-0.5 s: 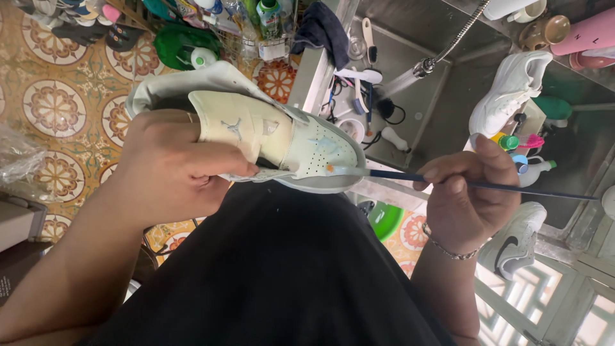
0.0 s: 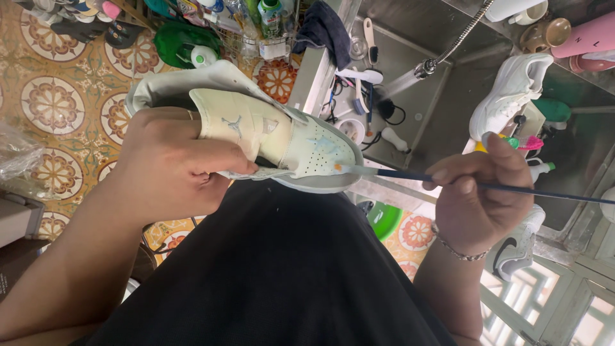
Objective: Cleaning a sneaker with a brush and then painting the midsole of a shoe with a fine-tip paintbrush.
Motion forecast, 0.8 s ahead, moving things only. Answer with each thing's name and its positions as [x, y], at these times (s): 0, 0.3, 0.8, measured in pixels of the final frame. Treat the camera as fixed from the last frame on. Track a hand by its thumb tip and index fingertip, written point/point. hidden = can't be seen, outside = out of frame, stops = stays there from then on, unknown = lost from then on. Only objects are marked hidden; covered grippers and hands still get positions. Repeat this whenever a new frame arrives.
white Jordan sneaker with cream tongue: [250, 129] [252, 128] [304, 107]
thin dark-handled paintbrush: [471, 184] [470, 185] [559, 228]
left hand: [218, 165]/[243, 171] [224, 162]/[246, 169] [286, 151]/[302, 150]
right hand: [466, 182]/[490, 143] [467, 184]/[492, 144] [582, 219]/[614, 195]

